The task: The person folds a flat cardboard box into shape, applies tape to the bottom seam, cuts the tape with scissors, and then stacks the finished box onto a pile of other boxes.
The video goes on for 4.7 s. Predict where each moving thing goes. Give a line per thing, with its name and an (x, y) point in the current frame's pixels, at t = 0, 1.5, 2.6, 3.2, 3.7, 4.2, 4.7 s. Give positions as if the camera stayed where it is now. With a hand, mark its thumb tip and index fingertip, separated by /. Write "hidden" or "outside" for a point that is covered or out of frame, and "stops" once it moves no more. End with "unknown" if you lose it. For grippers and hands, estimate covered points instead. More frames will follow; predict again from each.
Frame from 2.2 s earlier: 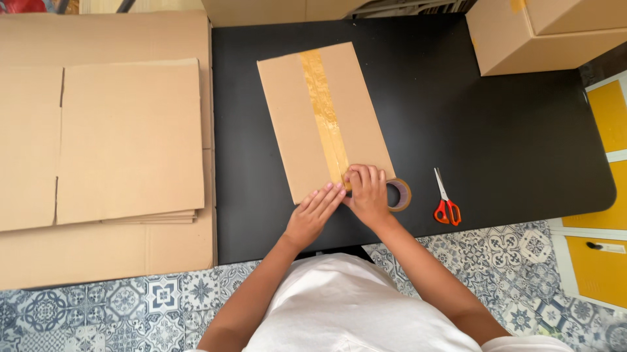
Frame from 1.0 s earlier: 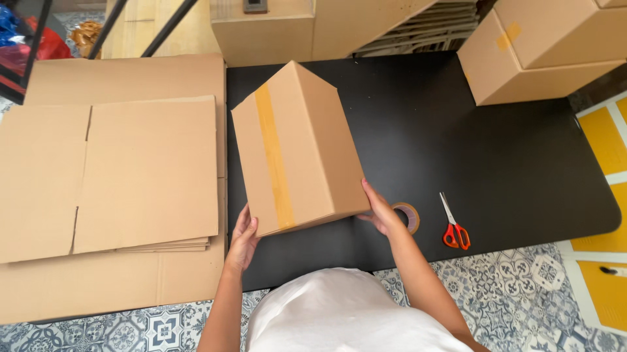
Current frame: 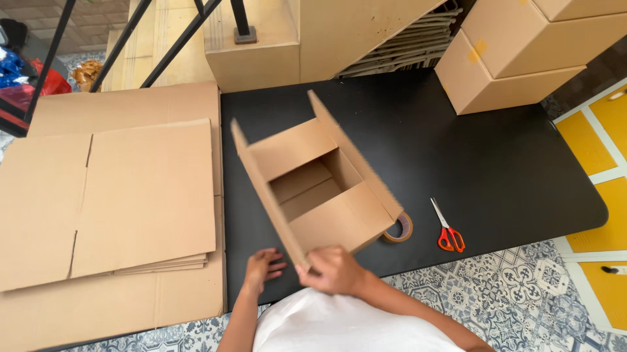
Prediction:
taped cardboard box: (315, 186) (318, 194) (322, 197) stops
roll of brown packing tape: (399, 228) (399, 228) (398, 229) (394, 168) (319, 157) stops
left hand: (271, 250)/(276, 251) (318, 230)/(310, 202) (340, 205)/(334, 180) (333, 237)/(338, 215) (329, 245)/(337, 229) (328, 240)/(335, 233) (296, 163)/(290, 151)
right hand: (298, 267)/(319, 269) (337, 238)/(343, 205) (402, 231)/(415, 255) (396, 171)/(414, 177) (305, 170)/(327, 165) stops

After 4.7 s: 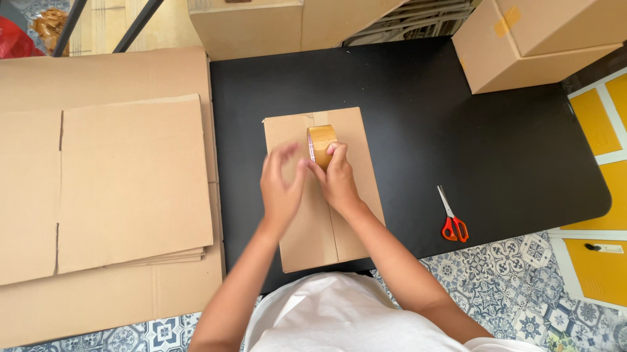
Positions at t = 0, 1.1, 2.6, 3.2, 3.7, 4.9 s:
roll of brown packing tape: (323, 146) (327, 147) (325, 138) (327, 140) (329, 142) (330, 188)
left hand: (303, 160)/(296, 146) (308, 89)/(311, 85) (304, 108)/(303, 105) (305, 119)/(302, 116) (308, 74)/(320, 87) (339, 270)/(341, 238)
right hand: (306, 162)/(330, 155) (315, 154)/(335, 141) (317, 146)/(328, 132) (317, 148)/(328, 134) (318, 150)/(330, 135) (318, 188)/(340, 162)

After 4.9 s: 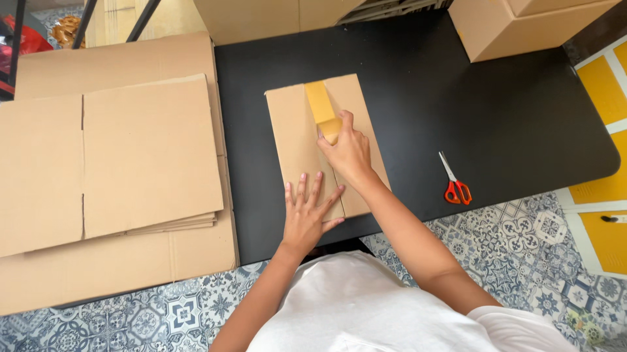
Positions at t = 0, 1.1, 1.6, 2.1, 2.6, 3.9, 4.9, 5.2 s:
taped cardboard box: (326, 152) (329, 154) (329, 152) (329, 153) (331, 151) (344, 141) (340, 103) (340, 103)
roll of brown packing tape: (330, 130) (361, 242) (358, 260) (358, 258) (355, 255) (351, 232) (358, 187) (355, 191)
left hand: (344, 220)/(345, 188) (340, 217)/(337, 192) (338, 217)/(333, 193) (337, 217)/(332, 193) (335, 219)/(332, 190) (358, 92)/(347, 68) (360, 213)/(357, 185) (353, 189)/(334, 182)
right hand: (320, 137)/(340, 114) (348, 250)/(367, 222) (345, 265)/(359, 240) (346, 263)/(358, 238) (346, 257)/(357, 234) (340, 239)/(355, 218) (429, 174)/(433, 168) (454, 186)/(463, 180)

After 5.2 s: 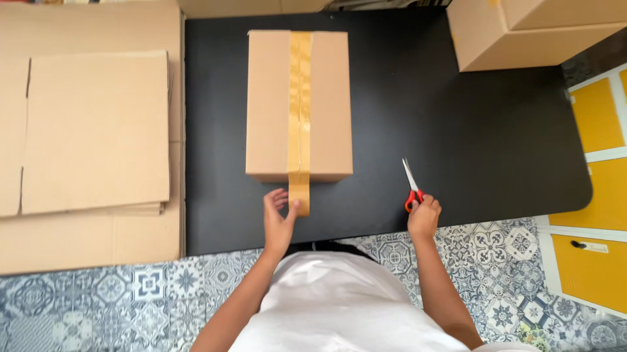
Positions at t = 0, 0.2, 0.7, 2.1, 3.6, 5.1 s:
roll of brown packing tape: (300, 202) (298, 201) (297, 215) (289, 224) (377, 188) (360, 192)
red-handled scissors: (414, 191) (410, 189) (384, 170) (328, 193) (423, 191) (410, 197)
left hand: (297, 201)/(280, 190) (308, 203)/(300, 199) (301, 209)/(302, 210) (290, 217)/(293, 216) (379, 217)/(378, 202) (262, 189)/(263, 185)
right hand: (415, 202)/(424, 198) (406, 205)/(419, 201) (391, 191)/(382, 169) (342, 199)/(337, 194) (416, 208)/(433, 203) (278, 189)/(285, 185)

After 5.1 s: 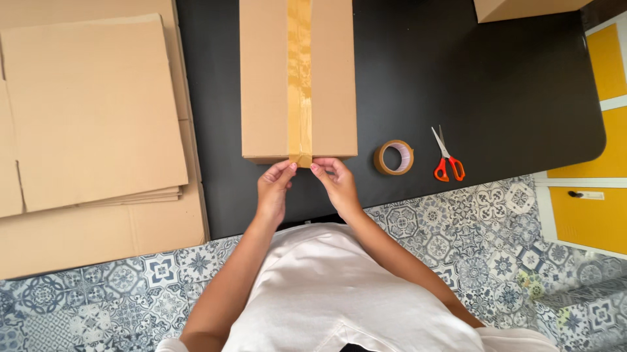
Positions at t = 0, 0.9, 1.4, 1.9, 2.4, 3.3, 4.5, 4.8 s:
taped cardboard box: (299, 78) (299, 78) (299, 78) (298, 74) (299, 72) (267, 120) (474, 100) outside
left hand: (296, 164)/(294, 160) (292, 166)/(287, 166) (259, 175)/(257, 174) (308, 158)/(314, 137) (308, 154)/(313, 131) (201, 174)/(228, 177) unknown
right hand: (312, 163)/(316, 158) (299, 166)/(301, 169) (303, 164)/(304, 168) (305, 156)/(306, 160) (304, 153)/(309, 155) (378, 91)/(385, 88) outside outside

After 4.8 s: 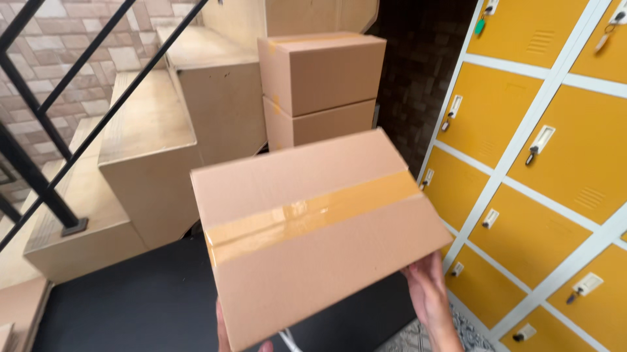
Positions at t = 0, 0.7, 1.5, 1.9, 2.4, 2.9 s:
taped cardboard box: (318, 235) (368, 14) (329, 4) (325, 5) stops
left hand: (267, 340)/(221, 293) (322, 47)/(300, 5) (305, 36)/outside (300, 37)/(289, 5) (300, 41)/(290, 15) (299, 42)/(287, 24)
right hand: (412, 264)/(427, 230) (422, 42)/(457, 13) (382, 30)/(401, 0) (378, 34)/(392, 12) (381, 36)/(392, 18) (380, 38)/(387, 25)

